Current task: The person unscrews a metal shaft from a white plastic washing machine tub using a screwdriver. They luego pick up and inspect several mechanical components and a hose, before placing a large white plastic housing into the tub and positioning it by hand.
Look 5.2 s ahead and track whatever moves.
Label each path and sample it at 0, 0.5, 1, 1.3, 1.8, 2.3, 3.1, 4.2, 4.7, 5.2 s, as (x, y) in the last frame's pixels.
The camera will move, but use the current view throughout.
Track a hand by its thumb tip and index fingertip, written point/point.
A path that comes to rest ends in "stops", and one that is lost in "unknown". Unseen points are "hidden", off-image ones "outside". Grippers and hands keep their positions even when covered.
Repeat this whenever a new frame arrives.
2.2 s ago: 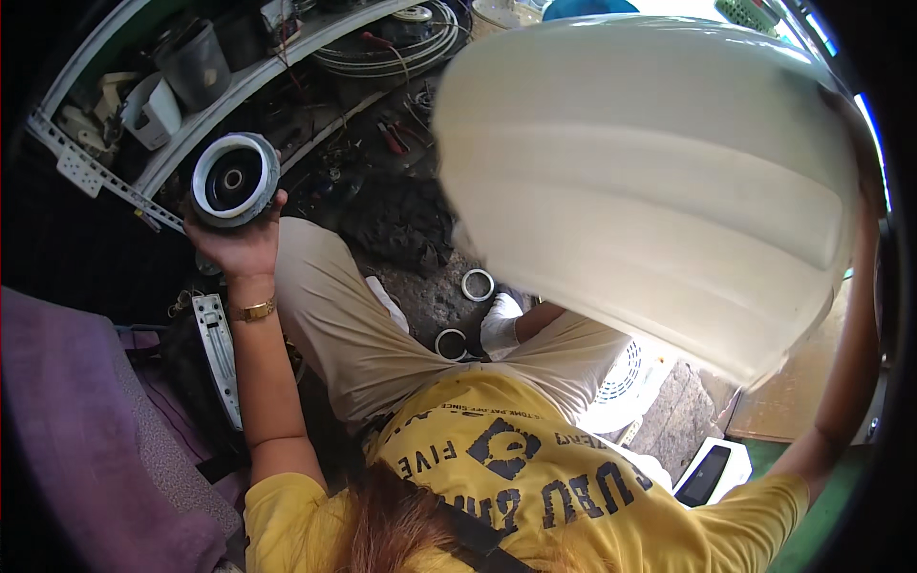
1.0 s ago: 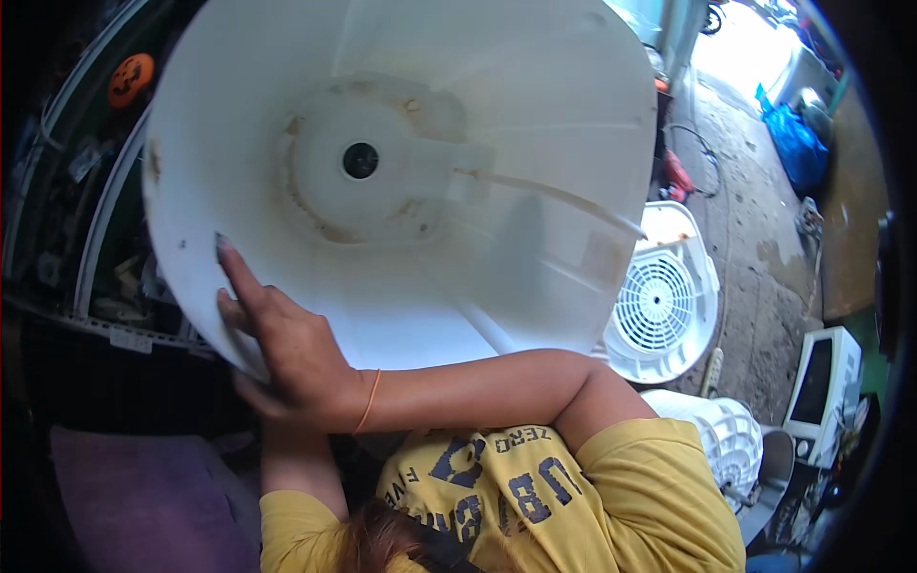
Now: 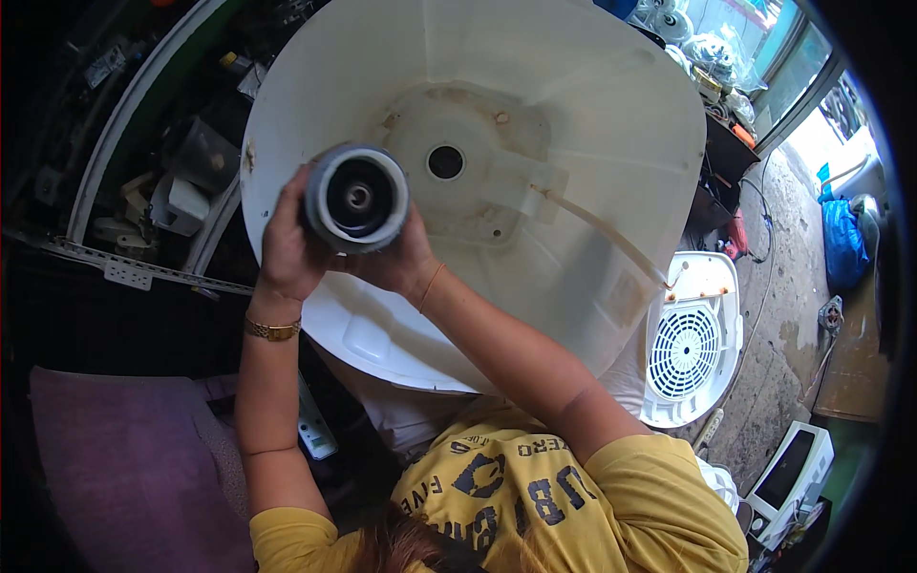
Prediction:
black rubber seal with white collar: (355, 198) (521, 170) (560, 200) (553, 204) (490, 161) (450, 158) (447, 164) (455, 157) (459, 155) (439, 167)
left hand: (289, 168)/(345, 149) (424, 129)/(423, 118) (471, 184)/(452, 154) (458, 206)/(463, 173) (456, 116)/(456, 98) (238, 167)/(239, 117) (307, 212)/(311, 191) (287, 213)/(304, 192) (283, 232)/(300, 205) (298, 94)/(294, 49)
right hand: (409, 172)/(333, 178) (566, 145)/(507, 129) (610, 180)/(564, 160) (599, 184)/(559, 168) (505, 135)/(497, 141) (444, 179)/(463, 122) (444, 186)/(449, 134) (430, 175)/(419, 149) (430, 172)/(419, 146) (440, 91)/(413, 61)

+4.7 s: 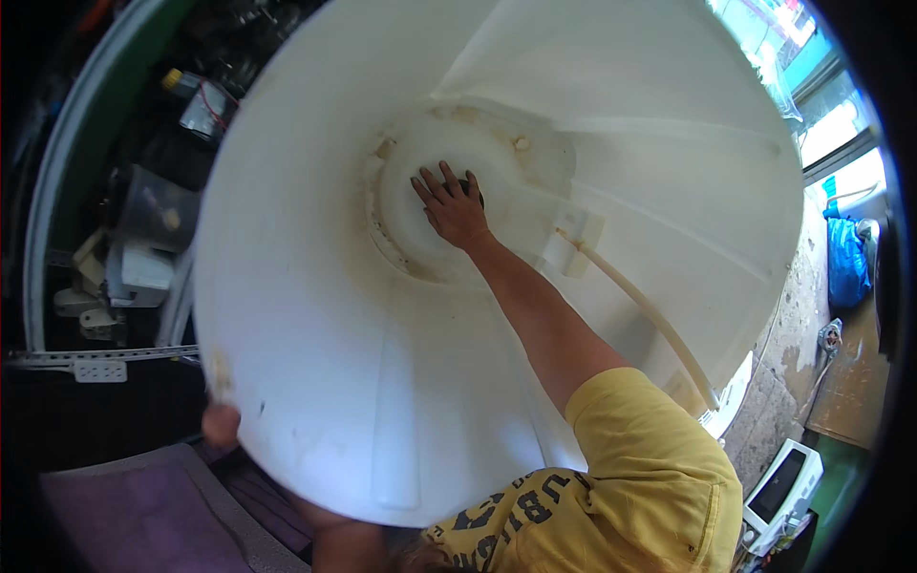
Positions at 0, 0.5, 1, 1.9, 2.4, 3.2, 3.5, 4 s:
white plastic washing machine tub: (487, 244) (471, 250) (450, 267) (417, 244) (432, 231) (457, 234) (442, 236) (424, 248)
black rubber seal with white collar: (464, 191) (448, 223) (448, 223) hidden hidden hidden hidden hidden
white lid with round grille: (713, 393) (713, 393) (713, 393) (713, 393) (713, 393) (713, 393) (713, 393) (678, 376)
left hand: (262, 360)/(276, 309) (228, 231)/(210, 110) (478, 35)/outside unknown
right hand: (428, 210)/(415, 180) (486, 180)/(429, 106) (765, 202)/(749, 169) (699, 68)/(638, 55) (815, 72)/(776, 37) (666, 147)/(688, 107) (766, 237)/(769, 218) (691, 295)/(684, 279)

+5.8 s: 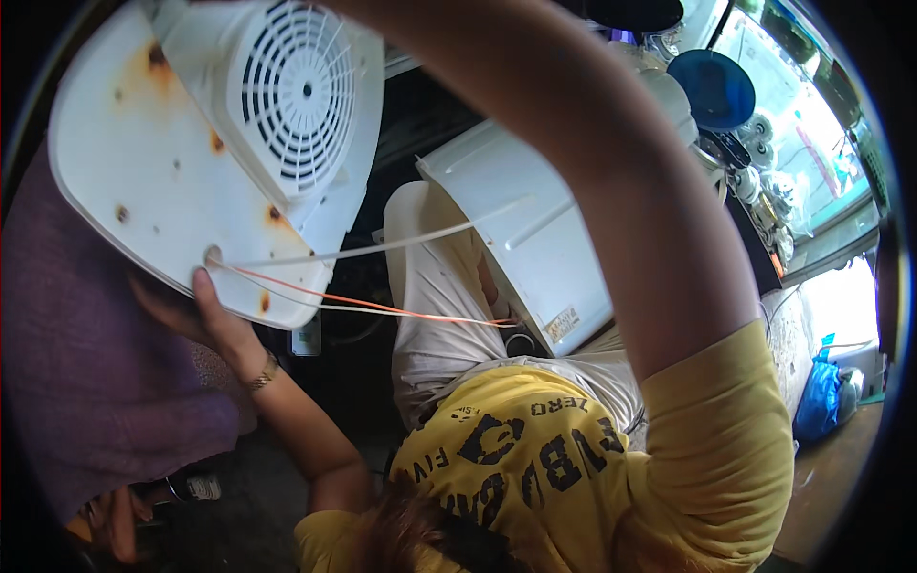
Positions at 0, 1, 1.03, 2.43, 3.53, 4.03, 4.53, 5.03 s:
white plastic washing machine tub: (537, 229) (537, 229) (537, 229) (537, 229) (537, 229) (537, 229) (538, 200) (655, 212)
white lid with round grille: (229, 150) (282, 260) (281, 256) (355, 282) stops
dark green rag: hidden hidden hidden (777, 250) (747, 222) (689, 290) hidden hidden
left hand: (198, 264)/(138, 259) (271, 333)/(284, 325) (273, 330)/(286, 323) (777, 236)/(786, 218) (757, 178)/(768, 200) (727, 182)/(739, 166) (398, 123)/(409, 131) (566, 40)/(604, 73)

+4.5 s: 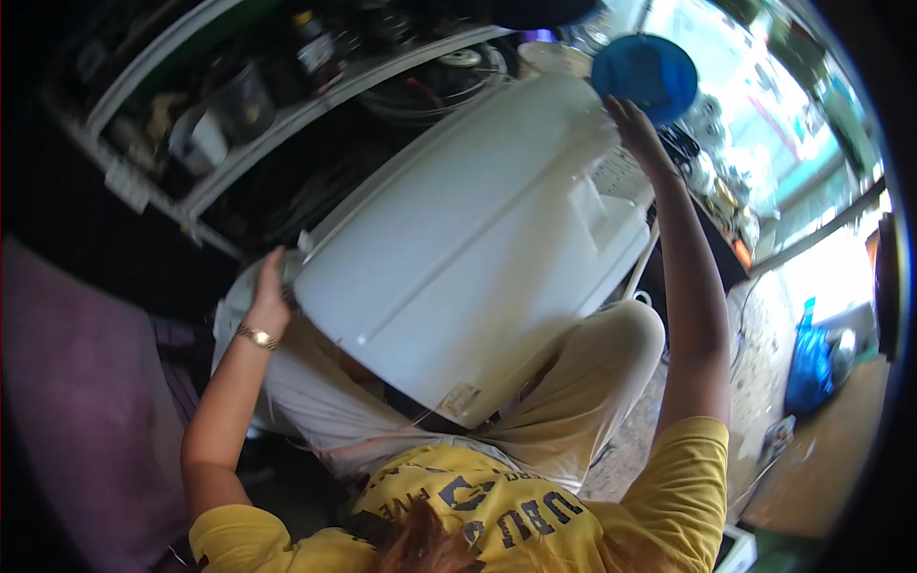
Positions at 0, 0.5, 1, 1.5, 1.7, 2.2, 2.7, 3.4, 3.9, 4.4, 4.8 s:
white plastic washing machine tub: (466, 244) (555, 244) (589, 285) (595, 268) (599, 273) (598, 279) (629, 254) (484, 233) (392, 216) (461, 251) (462, 251)
white plastic ring: hidden (401, 402) (401, 402) (401, 402) (401, 402) (387, 382) (533, 249) (311, 83) (270, 81) (550, 185) (678, 282)
left hand: (278, 237)/(295, 237) (397, 121)/(462, 138) (539, 117)/(575, 150) (383, 301)/(394, 332) (425, 407)/(422, 404) (415, 383)/(413, 377) (505, 225)/(525, 221) (329, 77)/(349, 77) (258, 69)/(264, 72) (587, 155)/(583, 169) (628, 271)/(650, 240)
right hand: (611, 102)/(610, 108) (745, 163)/(749, 145) (805, 236)/(790, 244) (794, 229)/(787, 244) (797, 238)/(793, 244) (785, 231)/(777, 237) (795, 239)/(787, 246) (690, 170)/(690, 173) (571, 191)/(577, 185) (653, 261)/(650, 231) (674, 283)/(663, 239)

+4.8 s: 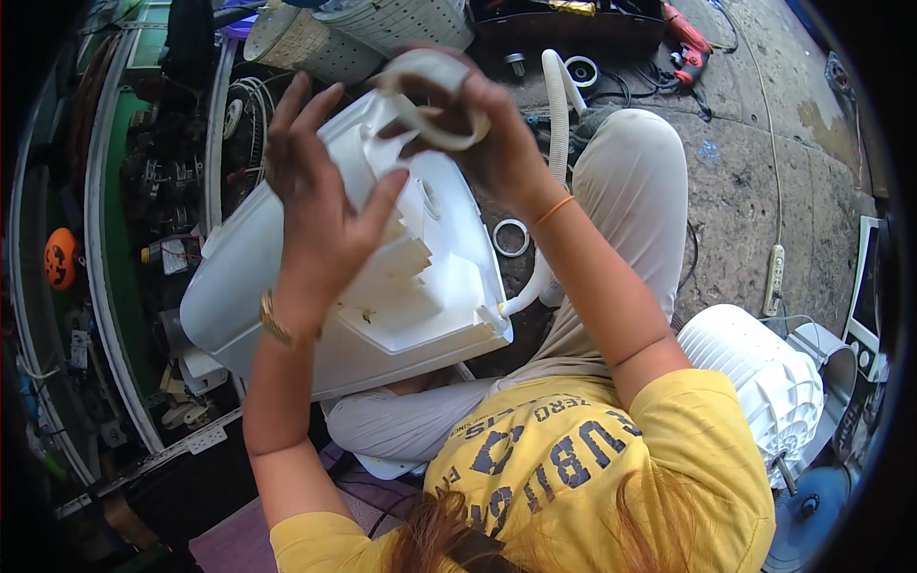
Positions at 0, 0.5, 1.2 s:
white plastic ring: (433, 103) (436, 186) (433, 187)
left hand: (389, 165)/(356, 119) (508, 278)/(507, 258) (443, 216)/(458, 219)
right hand: (458, 91)/(407, 63) (428, 193)/(431, 200) (426, 199)/(426, 191)

